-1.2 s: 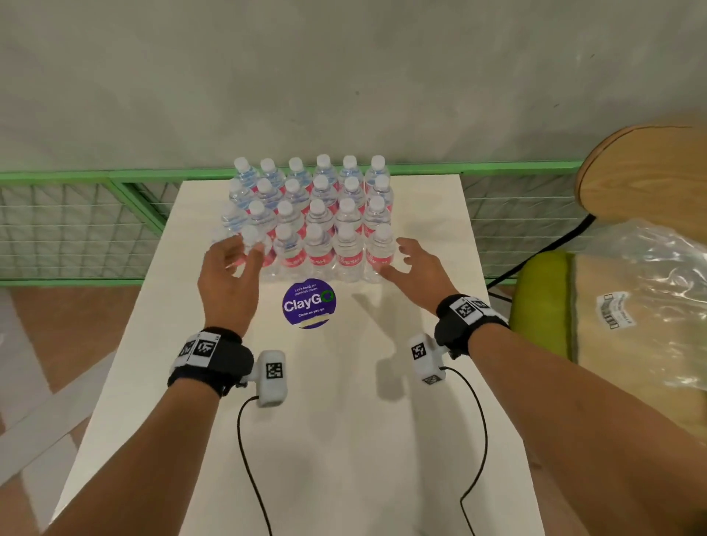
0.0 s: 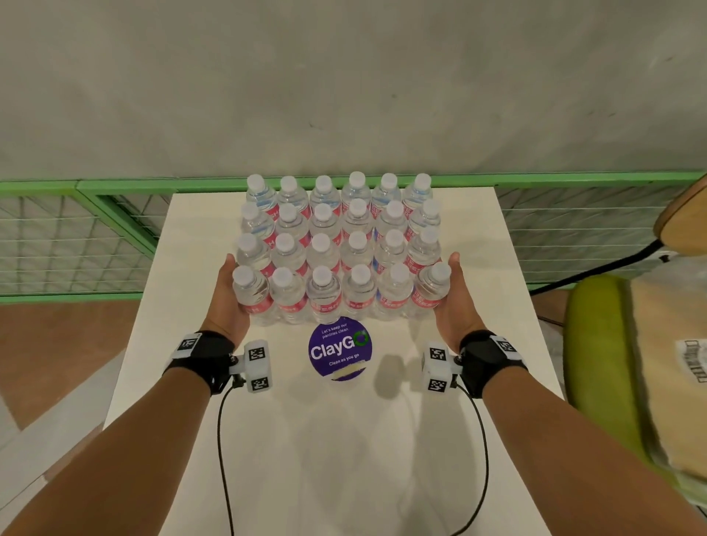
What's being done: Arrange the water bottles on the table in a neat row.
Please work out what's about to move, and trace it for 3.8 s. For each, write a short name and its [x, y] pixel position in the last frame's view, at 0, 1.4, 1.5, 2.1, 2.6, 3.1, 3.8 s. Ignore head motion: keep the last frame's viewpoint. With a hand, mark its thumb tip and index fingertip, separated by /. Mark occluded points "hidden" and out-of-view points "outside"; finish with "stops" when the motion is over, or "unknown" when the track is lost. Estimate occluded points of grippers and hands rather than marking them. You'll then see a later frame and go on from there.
left hand: [235, 255]/[266, 249] [244, 173]/[267, 213] [238, 165]/[261, 200] [212, 158]/[229, 194] [315, 326]/[256, 283] [322, 312]/[246, 285] [326, 318]/[248, 293]
right hand: [453, 251]/[421, 250] [430, 171]/[422, 213] [435, 161]/[433, 205] [453, 167]/[442, 206] [393, 324]/[453, 296] [383, 309]/[439, 294] [391, 316]/[446, 300]

